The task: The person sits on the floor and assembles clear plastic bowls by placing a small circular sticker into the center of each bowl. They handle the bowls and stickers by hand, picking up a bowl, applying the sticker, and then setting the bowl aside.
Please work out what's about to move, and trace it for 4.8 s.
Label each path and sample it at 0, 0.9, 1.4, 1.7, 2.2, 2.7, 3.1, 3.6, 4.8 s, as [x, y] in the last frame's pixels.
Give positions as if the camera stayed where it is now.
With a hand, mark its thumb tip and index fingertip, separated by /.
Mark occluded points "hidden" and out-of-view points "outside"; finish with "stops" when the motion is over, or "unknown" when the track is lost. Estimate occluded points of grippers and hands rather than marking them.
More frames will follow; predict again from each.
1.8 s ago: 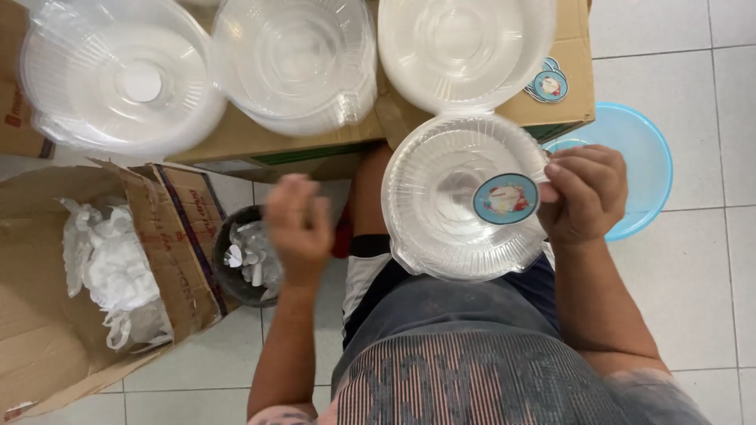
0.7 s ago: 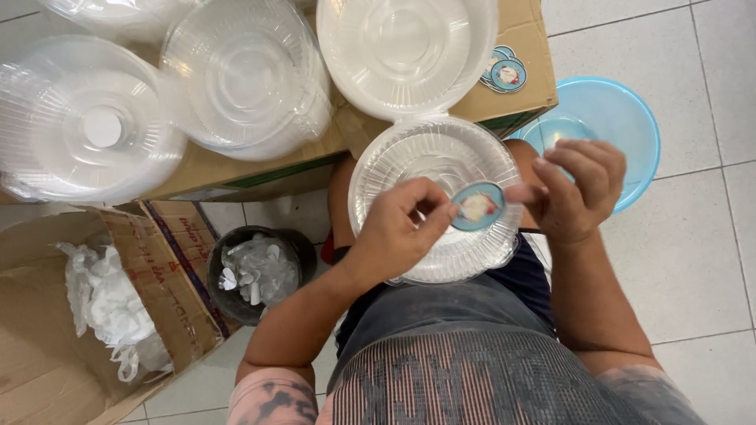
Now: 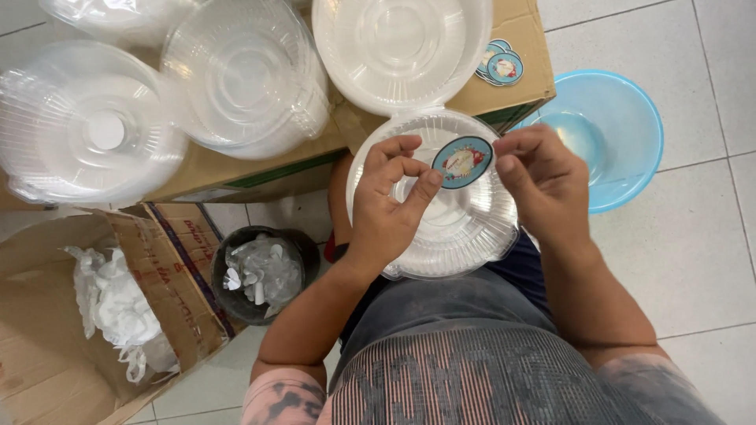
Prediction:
round blue sticker: [462, 162] [450, 180] [445, 189] [446, 183] [452, 179] [458, 174] [452, 201] [447, 200] [443, 201]
left hand: [440, 173]/[432, 178] [427, 185]/[415, 168] [418, 186]/[416, 197] [421, 178]/[417, 188] [449, 151]/[450, 179] [430, 189]/[426, 192] [429, 205]/[419, 211] [426, 200]/[415, 205] [418, 200]/[409, 205]
right hand: [500, 153]/[497, 142] [480, 178]/[479, 177] [470, 178]/[474, 180] [475, 174]/[479, 183] [469, 160]/[470, 172] [485, 171]/[484, 172] [475, 178]/[479, 171] [467, 186]/[474, 187] [462, 187]/[467, 194]

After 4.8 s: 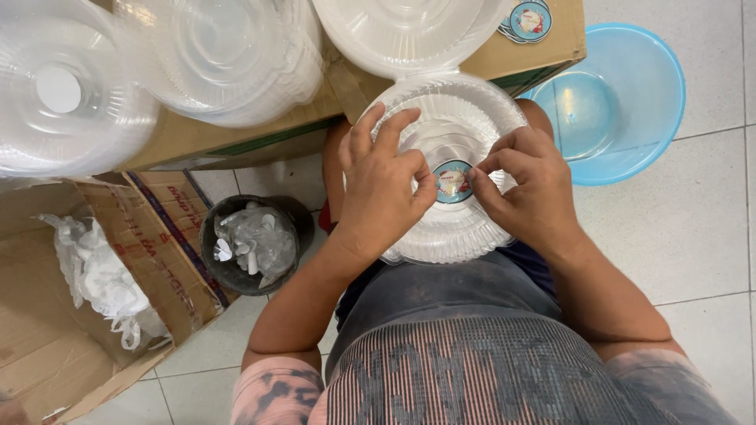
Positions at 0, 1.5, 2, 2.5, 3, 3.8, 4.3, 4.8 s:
round blue sticker: [454, 182] [430, 179] [434, 172] [479, 161] hidden hidden hidden [61, 90]
clear plastic hinged bowl: [439, 169] [447, 169] [444, 182] [453, 200] [506, 89] [25, 59] [7, 88] [26, 86]
left hand: [425, 180]/[416, 186] [417, 168]/[408, 147] [387, 158]/[390, 128] [431, 179]/[421, 129] [354, 101]/[349, 39] [62, 122]/outside [263, 70]/[216, 24] outside
right hand: [476, 166]/[481, 175] [415, 242]/[424, 177] [406, 278]/[402, 209] [564, 192]/[563, 137] [716, 184]/outside [479, 135]/[505, 79] [479, 139]/[510, 75] [482, 138]/[512, 74]

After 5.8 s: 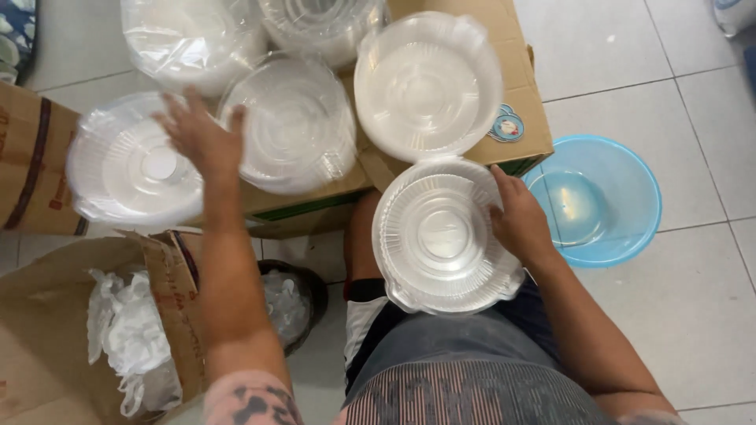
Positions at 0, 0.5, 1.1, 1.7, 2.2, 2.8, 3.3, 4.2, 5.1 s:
stack of clear plastic hinged bowls: [446, 235] [450, 239] [435, 216] stops
round blue sticker: [508, 128] [508, 128] [510, 126] [526, 116] [512, 127] [480, 162] [465, 168] [460, 175] [459, 179]
left hand: [245, 109]/[189, 84] [324, 141]/[296, 119] [323, 136]/[292, 117] [472, 178]/[463, 150] [466, 189]/[459, 170] [485, 186]/[483, 178] [470, 192]/[466, 186] [461, 191]/[459, 189] [459, 201]/[453, 196]
right hand: [491, 209]/[495, 165] [511, 214]/[500, 173] [504, 145]/[519, 118] [540, 127]/[540, 141] [517, 135]/[521, 146] [492, 190]/[483, 180] [477, 195]/[466, 191] [465, 193]/[459, 196] [462, 208]/[459, 209]

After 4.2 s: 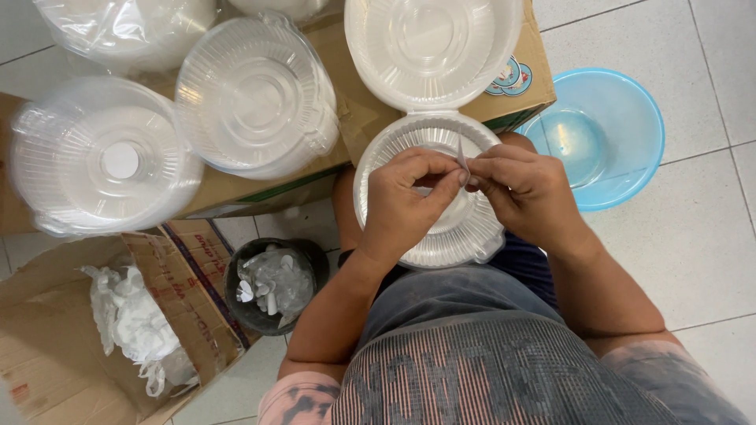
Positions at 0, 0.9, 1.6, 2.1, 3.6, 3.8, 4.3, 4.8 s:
round blue sticker: [462, 157] [462, 162] [456, 161] [457, 159] [450, 165] [450, 163] [451, 170] [451, 171]
left hand: [464, 173]/[461, 170] [462, 185]/[456, 180] [452, 185]/[448, 180] [452, 185]/[448, 180] [449, 188]/[445, 185] [445, 187]/[444, 185] [450, 191]/[450, 187] [451, 191]/[450, 188]
right hand: [467, 171]/[461, 175] [466, 190]/[462, 193] [457, 183]/[454, 191] [455, 180]/[453, 188] [470, 187]/[454, 192] [467, 189]/[454, 193] [456, 188]/[453, 191] [456, 196]/[456, 198]

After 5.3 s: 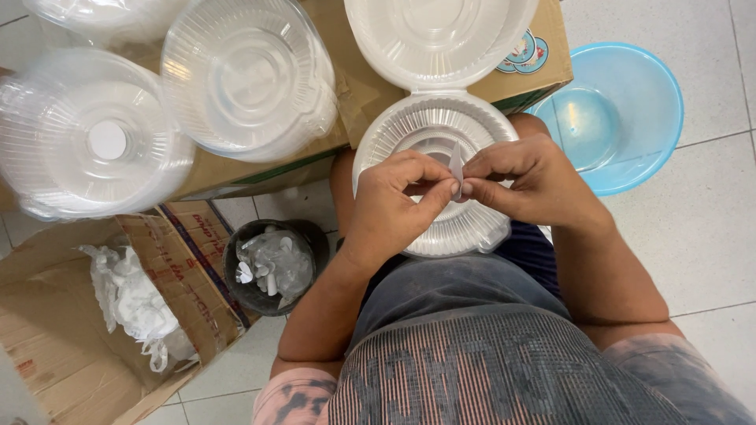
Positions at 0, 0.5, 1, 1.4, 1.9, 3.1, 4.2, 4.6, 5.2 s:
right hand: [460, 186]/[459, 191] [462, 183]/[458, 186] [458, 181]/[453, 187] [455, 176]/[453, 184] [460, 167]/[452, 169] [458, 177]/[462, 187] stops

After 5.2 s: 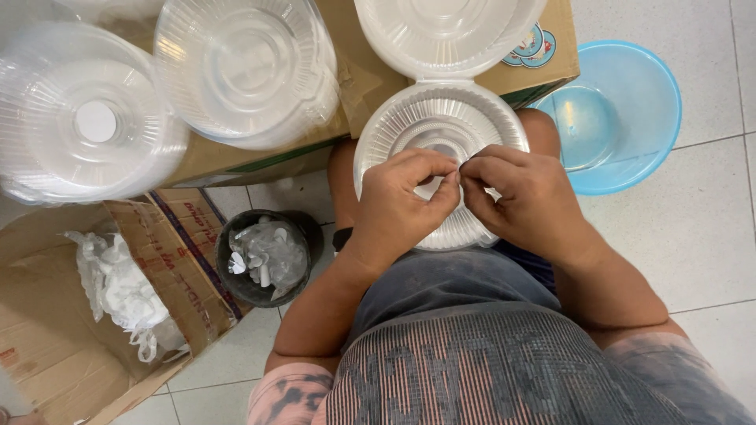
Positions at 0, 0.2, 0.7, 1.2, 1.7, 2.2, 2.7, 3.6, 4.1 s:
round blue sticker: [462, 159] [461, 159] [463, 160] [461, 156] [461, 149] [464, 147] [467, 151] [461, 147] [452, 146]

